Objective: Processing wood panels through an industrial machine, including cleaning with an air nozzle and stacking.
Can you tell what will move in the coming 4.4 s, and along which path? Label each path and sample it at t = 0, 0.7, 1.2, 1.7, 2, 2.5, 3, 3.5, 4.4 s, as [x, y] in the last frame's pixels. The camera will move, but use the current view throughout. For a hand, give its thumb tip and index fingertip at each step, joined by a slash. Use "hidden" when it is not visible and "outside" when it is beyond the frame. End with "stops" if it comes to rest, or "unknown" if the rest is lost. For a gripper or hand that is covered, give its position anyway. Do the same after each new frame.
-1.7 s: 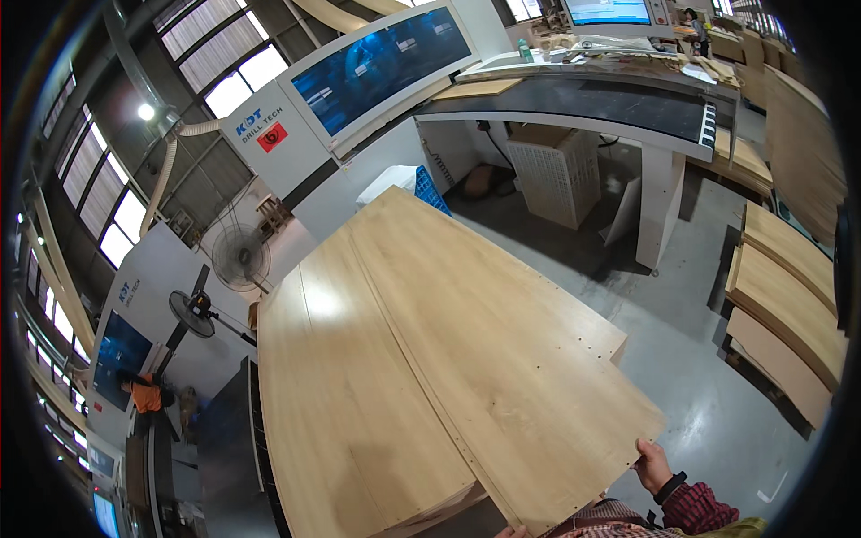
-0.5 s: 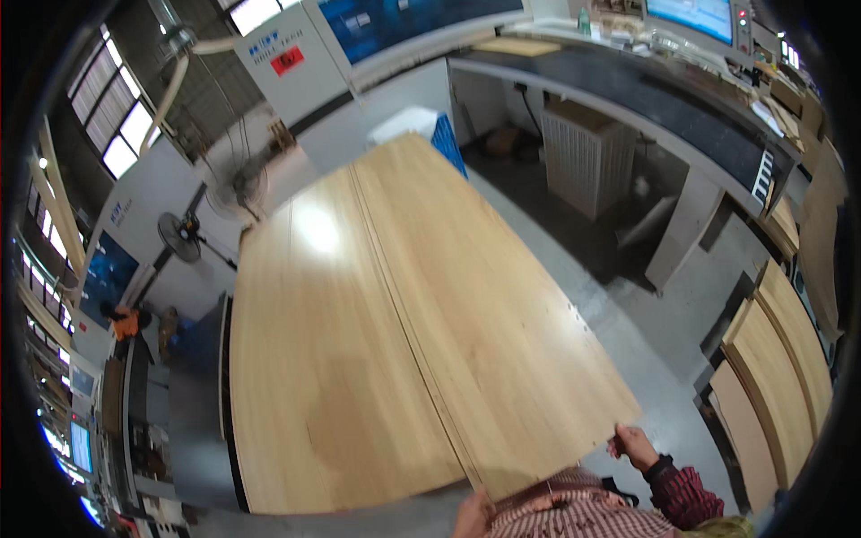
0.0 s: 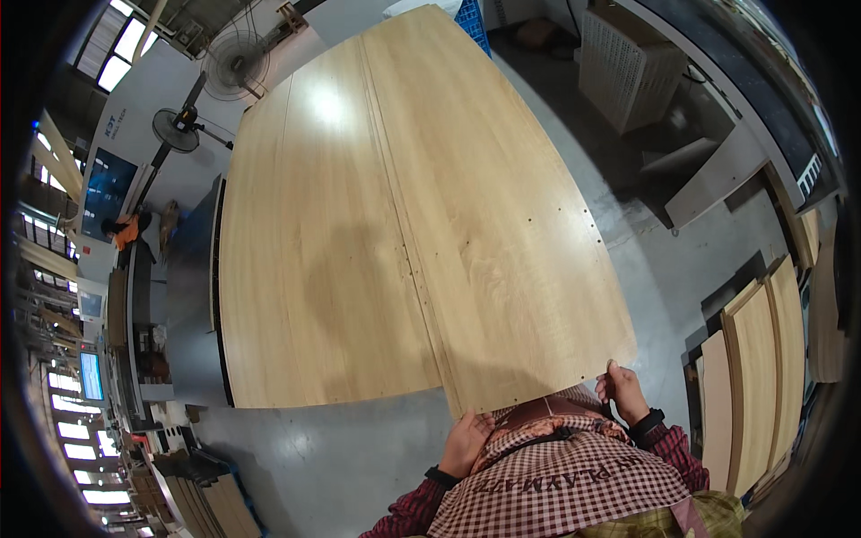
wide wood panel with drilled holes: [484, 208] [481, 195] [476, 201] [492, 200] [500, 184] [516, 180] [463, 165] [373, 231] [373, 231]
left hand: [468, 409]/[481, 409] [466, 380]/[486, 386] [450, 377]/[468, 388] [450, 372]/[466, 386] [509, 369]/[520, 377] [521, 343]/[538, 347] [521, 359]/[531, 361] [543, 352]/[548, 351] [522, 116]/[528, 123]
right hand: [615, 361]/[602, 381] [611, 333]/[596, 356] [598, 333]/[585, 355] [601, 337]/[582, 354] [617, 353]/[606, 361] [596, 339]/[599, 335] [591, 344]/[586, 340] [596, 265]/[595, 266] [543, 87]/[545, 96]

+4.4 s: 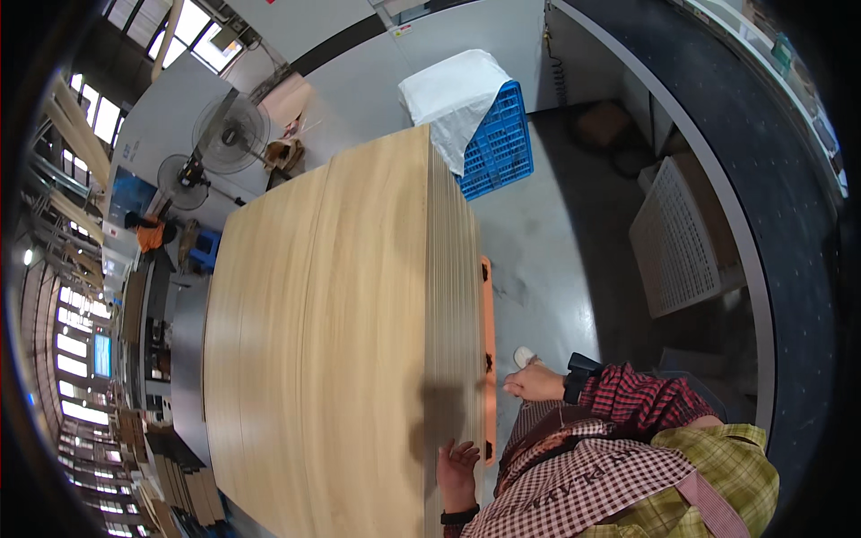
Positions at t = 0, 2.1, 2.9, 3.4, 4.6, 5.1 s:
wide wood panel with drilled holes: [370, 323] [409, 333] [392, 374] [368, 432] stops
left hand: [440, 449]/[456, 441] [448, 393]/[440, 401] [443, 395]/[440, 397] [539, 431]/[537, 422] [644, 495]/[639, 485] outside
right hand: [507, 386]/[512, 386] [417, 135]/[423, 142] [409, 141]/[409, 138] [469, 415]/[458, 423] outside outside

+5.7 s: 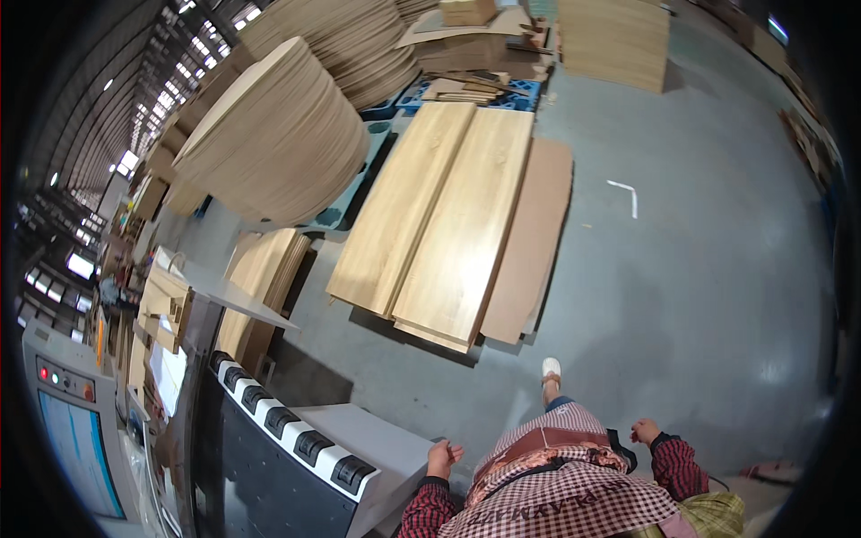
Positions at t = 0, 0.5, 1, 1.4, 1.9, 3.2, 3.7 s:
long light wood panel: [468, 226] [468, 226] [468, 226] [464, 241] [467, 250] [579, 209] [576, 211]
left hand: [446, 439]/[450, 439] [438, 371]/[444, 373] [443, 347]/[449, 350] [454, 344]/[456, 349] [468, 341]/[471, 341] [585, 219]/[586, 223] [596, 234]/[596, 236]
right hand: [632, 425]/[629, 432] [565, 303]/[565, 310] [515, 332]/[516, 339] [495, 300]/[499, 309] [496, 291]/[497, 295] [660, 332]/[663, 332] [664, 291]/[667, 300]

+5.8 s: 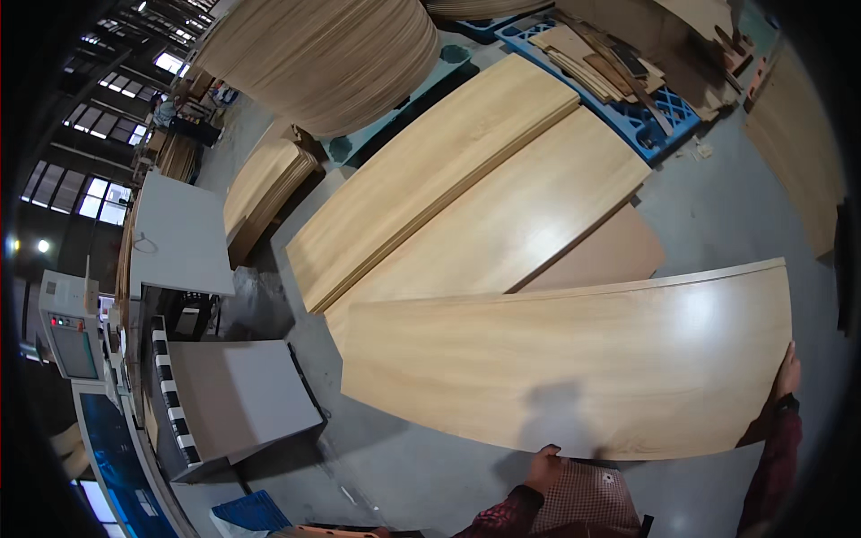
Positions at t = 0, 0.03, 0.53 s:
long light wood panel: [572, 370] [567, 366] [565, 299]
left hand: [555, 452]/[558, 448] [558, 448]/[560, 444] [552, 383]/[554, 384]
right hand: [793, 343]/[786, 355] [793, 335]/[787, 348] [725, 236]/[727, 250]

